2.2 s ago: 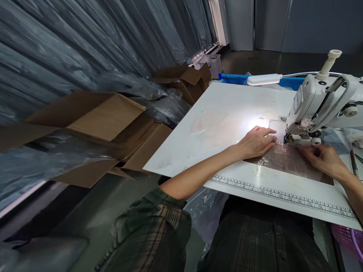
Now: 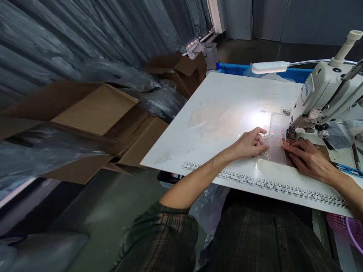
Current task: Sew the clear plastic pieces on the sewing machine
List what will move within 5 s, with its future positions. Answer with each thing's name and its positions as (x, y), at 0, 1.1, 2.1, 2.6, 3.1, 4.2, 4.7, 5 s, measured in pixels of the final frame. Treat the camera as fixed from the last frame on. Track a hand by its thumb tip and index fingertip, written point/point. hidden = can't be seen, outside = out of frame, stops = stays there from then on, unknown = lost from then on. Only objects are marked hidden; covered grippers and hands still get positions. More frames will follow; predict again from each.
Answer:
left hand: (268, 147)/(268, 134) (267, 147)/(265, 130) (263, 142)/(264, 132) (262, 142)/(264, 133) (280, 150)/(278, 143) (283, 144)/(286, 135) (285, 144)/(281, 141) (281, 150)/(281, 147)
right hand: (292, 153)/(281, 147) (288, 153)/(278, 145) (292, 153)/(280, 147) (291, 159)/(279, 155) (290, 160)/(278, 155) (292, 152)/(282, 146) stops

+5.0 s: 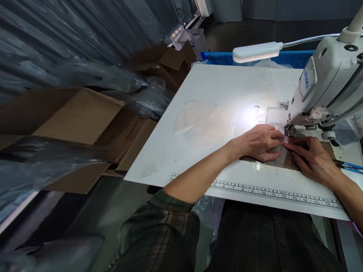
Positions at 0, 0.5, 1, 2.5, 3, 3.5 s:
clear plastic piece: (278, 149) (276, 144) (276, 137) (276, 137) (276, 133) (275, 131)
left hand: (280, 151)/(280, 147) (282, 146)/(282, 138) (284, 140)/(281, 132) (281, 145)/(281, 149) (282, 147)/(281, 150) (280, 154)/(281, 154)
right hand: (293, 153)/(282, 144) (293, 153)/(281, 145) (293, 150)/(285, 139) (288, 152)/(284, 149) (302, 141)/(294, 141) (293, 152)/(283, 145)

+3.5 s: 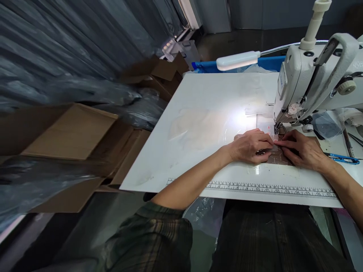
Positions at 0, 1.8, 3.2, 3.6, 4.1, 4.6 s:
clear plastic piece: (264, 130) (259, 124) (252, 104) hidden hidden hidden
left hand: (270, 151)/(272, 151) (269, 146)/(271, 133) (256, 117)/(253, 102) (236, 189)/(245, 166) (248, 174)/(249, 166) (250, 177)/(247, 169)
right hand: (282, 148)/(273, 142) (289, 130)/(290, 135) (288, 139)/(285, 132) (290, 154)/(284, 138) unknown

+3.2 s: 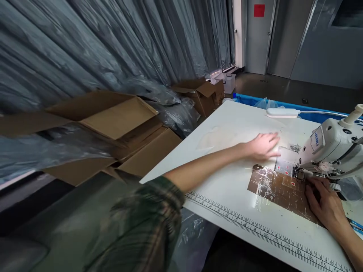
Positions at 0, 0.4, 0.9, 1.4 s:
left hand: (279, 155)/(278, 140) (243, 225)/(260, 202) (258, 211)/(261, 202) (258, 215)/(258, 205)
right hand: (307, 186)/(303, 177) (307, 204)/(303, 184) unknown

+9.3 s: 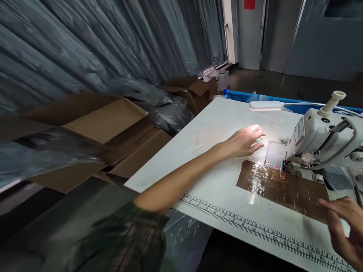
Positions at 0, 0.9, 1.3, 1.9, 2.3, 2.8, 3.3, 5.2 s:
clear plastic piece: hidden hidden hidden hidden hidden (223, 154) (220, 153) (219, 148)
left hand: (263, 144)/(266, 140) (256, 135)/(254, 135) (263, 134)/(263, 128) (257, 136)/(255, 126) (244, 134)/(243, 128) (228, 151)/(222, 153) (226, 146)/(216, 153) (213, 135)/(212, 134)
right hand: (320, 209)/(311, 201) (297, 196)/(290, 190) (301, 198)/(292, 191) (299, 198)/(291, 190) stops

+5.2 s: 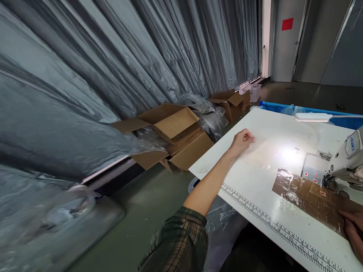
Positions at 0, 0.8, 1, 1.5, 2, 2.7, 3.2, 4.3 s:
clear plastic piece: (256, 151) (316, 253) (316, 233) (322, 198) (323, 195) (323, 191) (329, 200) (309, 192)
left hand: (252, 139)/(252, 139) (347, 250)/(352, 226) (309, 195)/(315, 183) (312, 175)/(306, 170) (311, 161)/(303, 167) (317, 163)/(315, 166) (315, 215)/(324, 205) (304, 187)/(302, 173)
right hand: (344, 224)/(336, 210) (339, 265)/(317, 224) (336, 238)/(317, 219) (336, 190)/(335, 196) (343, 188)/(342, 198) (342, 199)/(352, 210) (344, 208)/(357, 214) (326, 199)/(317, 188)

